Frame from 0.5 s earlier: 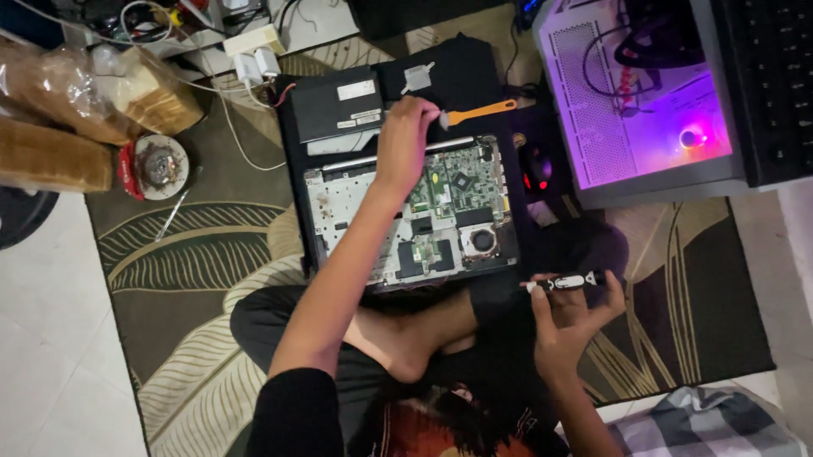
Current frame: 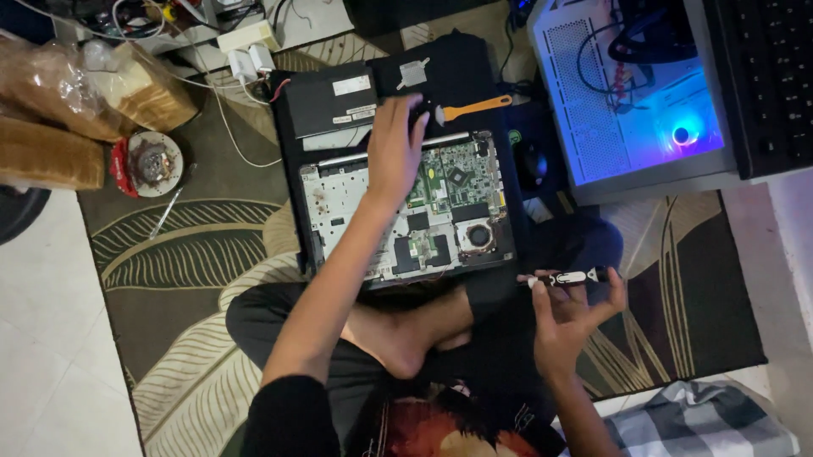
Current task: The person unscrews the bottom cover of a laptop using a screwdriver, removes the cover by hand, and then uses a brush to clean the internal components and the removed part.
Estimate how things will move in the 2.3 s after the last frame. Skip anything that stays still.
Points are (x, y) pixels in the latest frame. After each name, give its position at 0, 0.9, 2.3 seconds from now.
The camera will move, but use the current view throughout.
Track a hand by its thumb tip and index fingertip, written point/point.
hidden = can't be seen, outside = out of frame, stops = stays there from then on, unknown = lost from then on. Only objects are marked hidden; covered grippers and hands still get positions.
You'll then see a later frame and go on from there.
thermal paste syringe with black-and-white label: (567, 277) (436, 261) (419, 259)
left hand: (422, 119)/(420, 98) (383, 285)/(396, 292) (385, 281)/(400, 290)
right hand: (538, 287)/(602, 270) (421, 273)/(451, 242) (401, 284)/(400, 269)

